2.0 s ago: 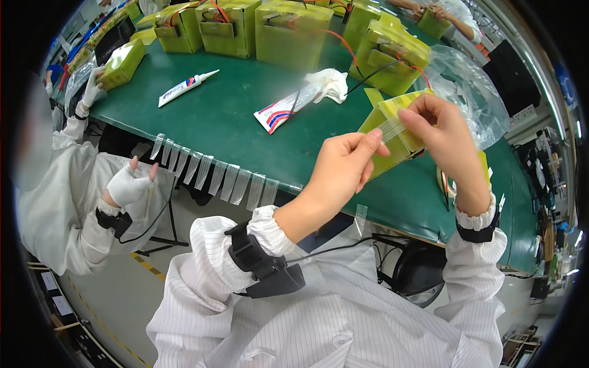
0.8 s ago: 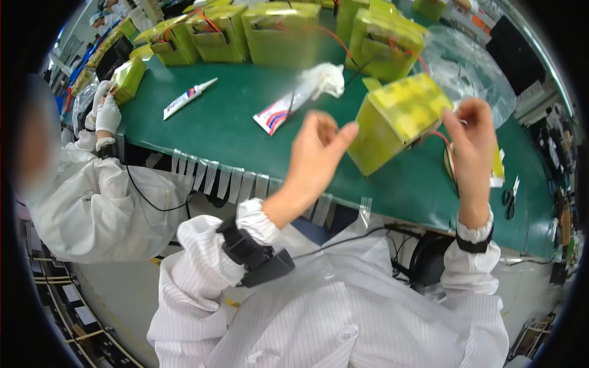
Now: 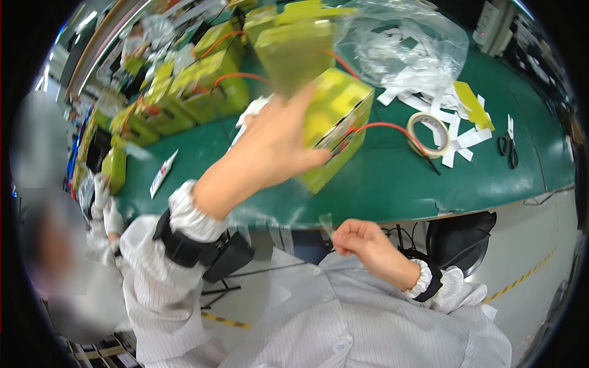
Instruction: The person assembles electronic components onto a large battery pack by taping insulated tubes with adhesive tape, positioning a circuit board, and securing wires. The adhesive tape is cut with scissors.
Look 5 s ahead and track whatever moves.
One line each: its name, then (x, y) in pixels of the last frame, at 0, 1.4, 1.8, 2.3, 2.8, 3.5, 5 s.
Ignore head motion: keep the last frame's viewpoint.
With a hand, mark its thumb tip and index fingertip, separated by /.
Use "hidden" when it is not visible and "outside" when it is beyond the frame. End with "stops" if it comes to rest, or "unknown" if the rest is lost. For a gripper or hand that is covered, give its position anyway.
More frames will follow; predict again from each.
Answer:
yellow-green battery pack with circuit board and wires: (333, 124) (327, 120) (327, 120) (331, 117) (309, 123) (287, 157) (371, 106)
clear filament tape strip: (328, 226) (358, 89) (349, 97) (348, 106) hidden hidden hidden
left hand: (320, 154)/(309, 86) (351, 81)/(336, 92) (342, 88)/(326, 101) (330, 108)/(303, 91) (381, 161)/(352, 91) (296, 273)/(273, 246) (364, 164)/(346, 136)
right hand: (337, 231)/(341, 241) (369, 79)/(379, 90) (362, 87)/(368, 95) (359, 108)/(365, 116) (391, 118)/(376, 101) (333, 155)/(277, 81) (419, 109)/(413, 47)

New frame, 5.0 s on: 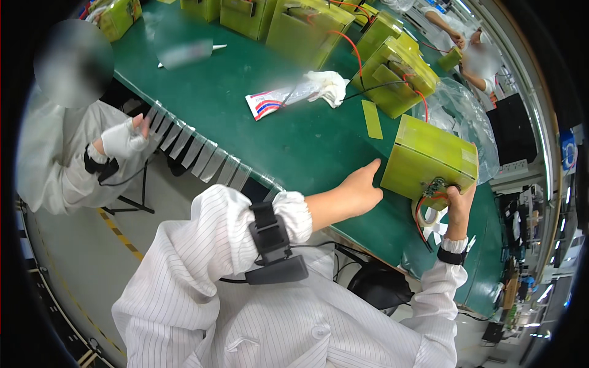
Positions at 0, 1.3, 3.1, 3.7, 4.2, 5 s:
yellow-green battery pack with circuit board and wires: (430, 164) (369, 187) stops
clear filament tape strip: hidden (289, 211) hidden hidden (357, 225) (358, 219)
left hand: (380, 193)/(375, 161) (376, 296)/(357, 225) (312, 214)/(304, 217) (381, 275)/(369, 273) (340, 232)/(333, 234) (350, 231)/(343, 236)
right hand: (449, 189)/(468, 149) (411, 130)/(393, 138) (440, 216)/(422, 182) (415, 252)/(395, 227) (379, 222)/(388, 222) (376, 210)/(381, 207)

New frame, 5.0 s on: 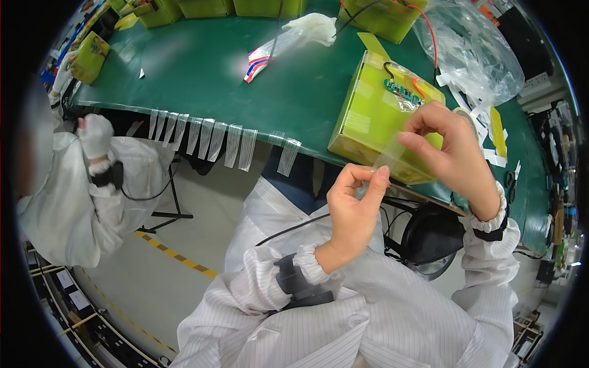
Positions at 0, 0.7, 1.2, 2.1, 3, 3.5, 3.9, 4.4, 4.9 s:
yellow-green battery pack with circuit board and wires: (385, 115) (385, 115) (385, 115) (385, 115) (385, 115) (385, 115) (385, 115) (408, 99) (418, 64)
clear filament tape strip: (390, 155) (399, 153) (417, 168) (398, 158) (394, 155) (396, 152) (396, 152) hidden hidden
left hand: (384, 172)/(379, 180) (384, 165)/(374, 165) (405, 177)/(393, 162) (393, 176)/(367, 170) (385, 174)/(360, 174) (384, 166)/(397, 129) (367, 166)/(343, 87) (394, 58)/(377, 61) (393, 22)/(387, 32)
right hand: (407, 139)/(413, 135) (416, 147)/(428, 146) (435, 161)/(446, 157) (414, 146)/(421, 142) (406, 145)/(419, 144) (429, 124)/(452, 112) (442, 179)/(448, 151) (462, 107)/(458, 139) (476, 77)/(451, 97)

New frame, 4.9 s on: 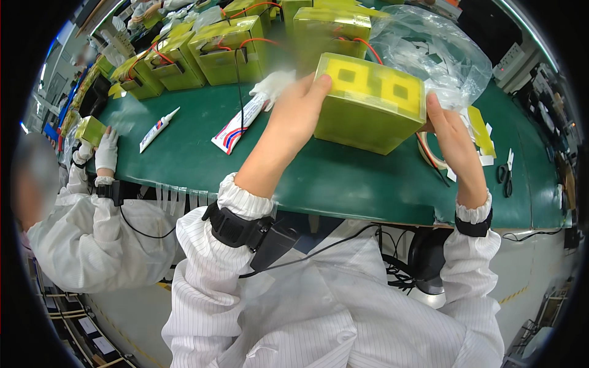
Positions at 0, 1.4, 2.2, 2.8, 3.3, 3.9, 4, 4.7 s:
yellow-green battery pack with circuit board and wires: (370, 103) (371, 112) (361, 170) (364, 168) (364, 135) (365, 151) (365, 152) (371, 150)
left hand: (333, 74)/(336, 80) (333, 90)/(339, 84) (283, 168)/(309, 162) (316, 112)/(343, 117) (356, 164)/(304, 98) (345, 183)/(331, 146) (342, 184)/(330, 153) (354, 176)/(351, 165)
right hand: (430, 96)/(415, 121) (464, 114)/(408, 116) (446, 186)/(403, 166) (436, 145)/(394, 136) (414, 167)/(413, 127) (392, 200)/(403, 155) (392, 200)/(403, 156) (397, 210)/(406, 167)

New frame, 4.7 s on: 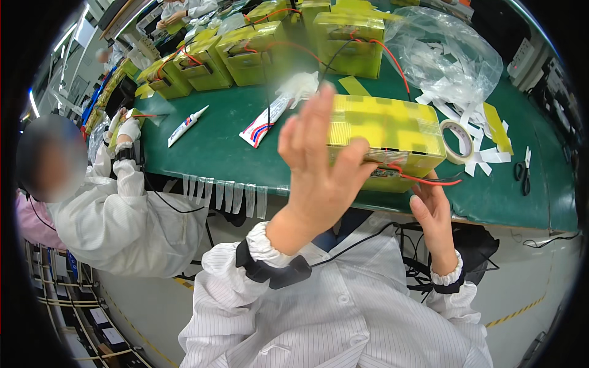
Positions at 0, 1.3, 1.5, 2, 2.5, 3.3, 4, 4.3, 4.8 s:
yellow-green battery pack with circuit board and wires: (385, 140) (374, 146) stops
black plastic bin: hidden hidden hidden outside outside (262, 1) outside outside (210, 0)
left hand: (368, 162)/(363, 148) (213, 208)/(210, 197) (190, 203)/(184, 202) (119, 41)/(122, 49) (182, 16)/(181, 15) (246, 16)/(247, 11) (200, 8)/(200, 1) (201, 1)/outside (195, 2)/outside
right hand: (412, 198)/(420, 158) (441, 54)/(441, 49) (404, 34)/(405, 34) (404, 18)/(419, 24) (401, 15)/(410, 15) (503, 105)/(506, 99) outside outside outside

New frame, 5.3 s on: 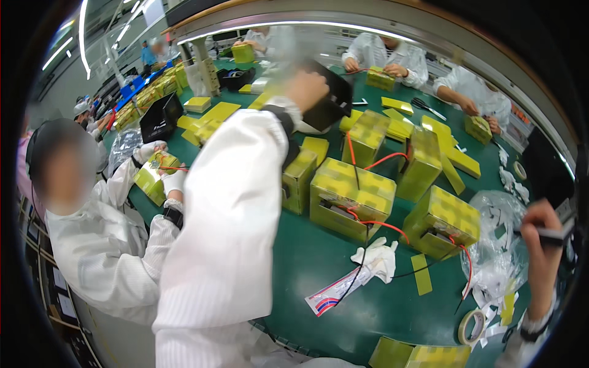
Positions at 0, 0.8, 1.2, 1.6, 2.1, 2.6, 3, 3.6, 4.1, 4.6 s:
black plastic bin: (324, 95) (312, 136) (312, 136) hidden hidden hidden hidden hidden hidden hidden
black foam strip with white backing: (545, 236) outside outside outside outside outside outside outside outside outside
left hand: (312, 91)/(314, 90) outside outside outside outside outside outside outside outside outside
right hand: (522, 228)/(526, 226) outside outside outside outside outside outside outside outside outside

